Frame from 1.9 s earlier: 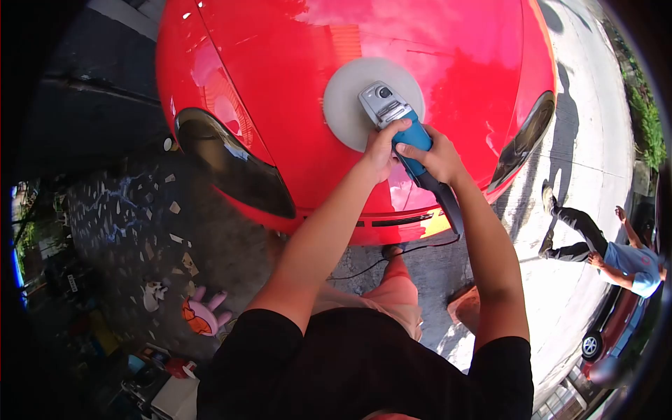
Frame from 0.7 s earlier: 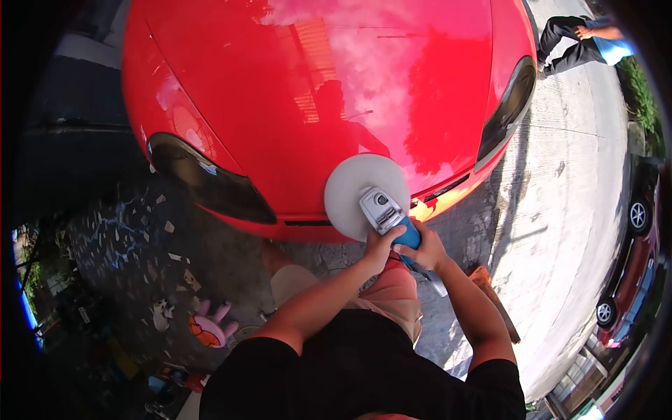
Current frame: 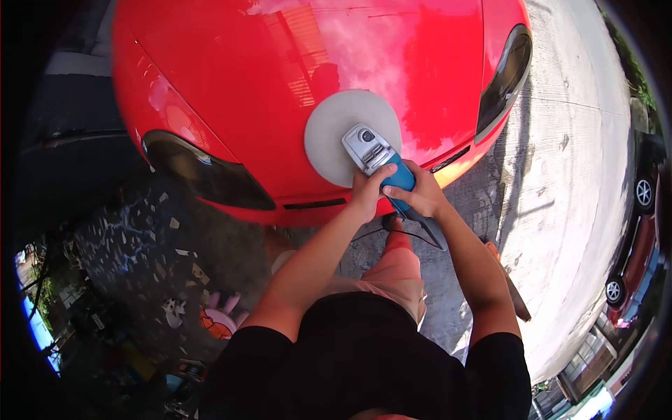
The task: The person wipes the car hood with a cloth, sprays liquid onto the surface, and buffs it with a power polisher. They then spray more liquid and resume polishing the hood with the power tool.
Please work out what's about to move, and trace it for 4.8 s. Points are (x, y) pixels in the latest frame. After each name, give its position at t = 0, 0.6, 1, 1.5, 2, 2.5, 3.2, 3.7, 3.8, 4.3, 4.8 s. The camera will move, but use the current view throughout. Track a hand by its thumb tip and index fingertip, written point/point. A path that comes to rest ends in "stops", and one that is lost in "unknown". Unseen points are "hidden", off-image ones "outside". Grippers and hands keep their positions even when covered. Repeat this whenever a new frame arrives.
blue power polisher with white pad: (376, 157) (387, 211) (395, 117) (391, 155) (392, 206) (364, 228) (344, 221) (319, 313) (324, 334) (307, 403) outside
left hand: (391, 166)/(388, 157) (401, 223)/(396, 211) (404, 119)/(405, 120) (406, 165)/(400, 154) (406, 222)/(400, 207) (379, 244)/(373, 231) (355, 237)/(347, 220) (346, 333)/(329, 298) (349, 354)/(327, 315) (345, 404)/(311, 386) outside
right hand: (386, 193)/(398, 164) (396, 244)/(407, 214) (400, 150)/(413, 134) (397, 190)/(410, 166) (400, 240)/(409, 211) (378, 259)/(385, 229) (363, 260)/(369, 223) (368, 333)/(358, 288) (383, 343)/(368, 305) (375, 386)/(350, 363) (442, 354)/(440, 356)

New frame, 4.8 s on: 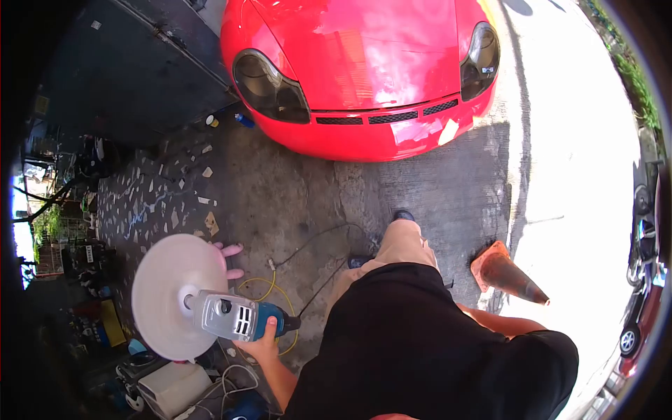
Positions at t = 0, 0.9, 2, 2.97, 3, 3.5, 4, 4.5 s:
blue power polisher with white pad: (226, 314) (248, 302) (240, 277) (103, 263) (94, 268) (73, 363) (85, 345) (149, 214)
left hand: (269, 318)/(231, 309) (288, 310)/(255, 301) (273, 300)/(245, 281) (147, 241)/(124, 260) (139, 242)/(119, 264) (68, 352)/(75, 369) (81, 336)/(86, 354) (150, 209)/(149, 222)
right hand: (449, 293)/(446, 302) (465, 285)/(461, 289) (440, 290)/(435, 292) (226, 248)/(198, 240) (222, 256)/(192, 251) (220, 209)/(226, 205) (209, 188)/(213, 187) (232, 138)/(236, 136)

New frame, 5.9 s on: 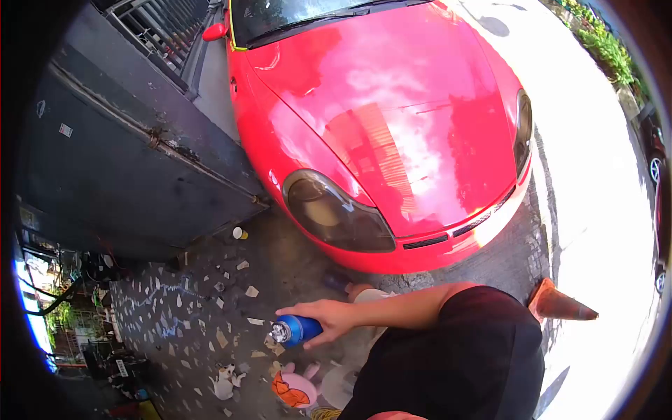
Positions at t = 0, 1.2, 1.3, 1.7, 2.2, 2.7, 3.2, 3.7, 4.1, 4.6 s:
blue power polisher with white pad: (339, 386) (481, 349) (478, 349) (466, 349) (463, 352) (469, 350) (471, 364) (488, 376) (487, 372) (474, 373)
blue squeeze bottle: (297, 330) (476, 116) (488, 105) (490, 137) (508, 175) (529, 179) (487, 227) (410, 324) (370, 335) (366, 332)
left hand: (322, 382)/(304, 360) (491, 336)/(481, 343) (492, 337)/(482, 344) (487, 341)/(476, 347) (481, 342)/(473, 345) (485, 339)/(475, 346) (488, 353)/(476, 363) (503, 366)/(499, 374) (498, 364)/(495, 369) (493, 364)/(484, 372)
right hand: (311, 351)/(280, 310) (492, 118)/(487, 113) (501, 109)/(497, 104) (506, 140)/(503, 134) (522, 176)/(518, 171) (533, 192)/(527, 181) (499, 235)/(485, 218) (417, 326)/(401, 326) (376, 338)/(363, 338) (437, 350)/(429, 346)

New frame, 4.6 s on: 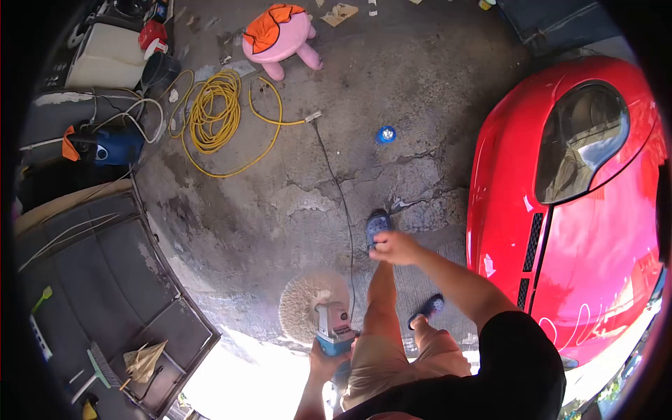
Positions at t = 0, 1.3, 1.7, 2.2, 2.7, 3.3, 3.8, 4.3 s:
blue power polisher with white pad: (330, 322) hidden hidden outside (530, 379) (546, 358) (548, 360) (552, 358)
left hand: (351, 354)/(329, 335) outside outside/(458, 413) outside (524, 391)/(525, 377) (536, 376)/(544, 363) (538, 379)/(551, 365) (541, 377)/(554, 364)

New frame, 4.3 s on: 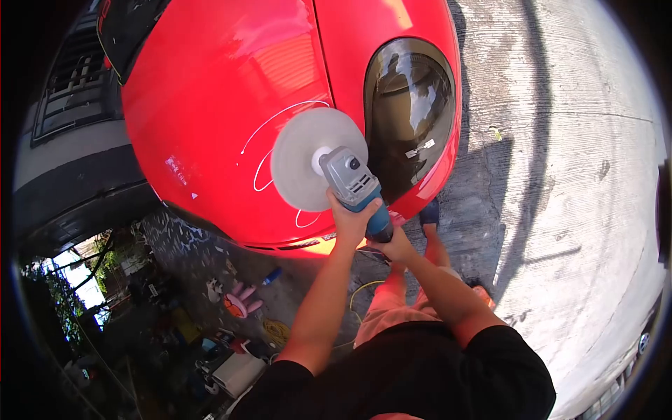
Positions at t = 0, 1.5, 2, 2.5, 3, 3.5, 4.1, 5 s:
blue power polisher with white pad: (348, 178) (345, 184) (352, 193) (353, 189) (360, 193) (359, 191) (355, 238) (402, 163)
left hand: (378, 199)/(344, 183) (379, 204)/(343, 189) (385, 212)/(347, 196) (386, 207)/(351, 191) (392, 210)/(360, 197) (392, 209)/(361, 197) (383, 253)/(355, 240) (385, 173)/(418, 151)
right hand: (366, 244)/(368, 231) (365, 250)/(367, 243) (370, 257)/(372, 249) (377, 252)/(379, 240) (389, 254)/(393, 243) (391, 251)/(395, 239) (392, 299)/(395, 286) (462, 243)/(480, 222)

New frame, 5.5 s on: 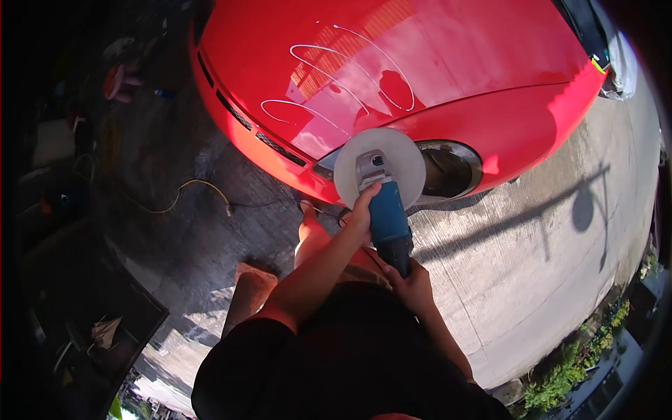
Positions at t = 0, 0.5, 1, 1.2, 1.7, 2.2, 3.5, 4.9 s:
blue power polisher with white pad: (380, 191) (410, 178) (355, 214) (372, 202) (366, 209) (368, 203) (399, 191) (380, 198)
left hand: (377, 182)/(394, 190) (404, 166)/(424, 180) (348, 205)/(367, 209) (363, 195)/(383, 200) (358, 201)/(376, 203) (364, 198)/(378, 199) (391, 190)/(411, 195) (375, 198)/(389, 198)
right hand: (385, 269)/(396, 268) (403, 261)/(414, 265) (375, 279)/(388, 279) (384, 275)/(397, 274) (388, 275)/(400, 274) (391, 272)/(406, 267) (408, 266)/(420, 267) (392, 278)/(412, 267)

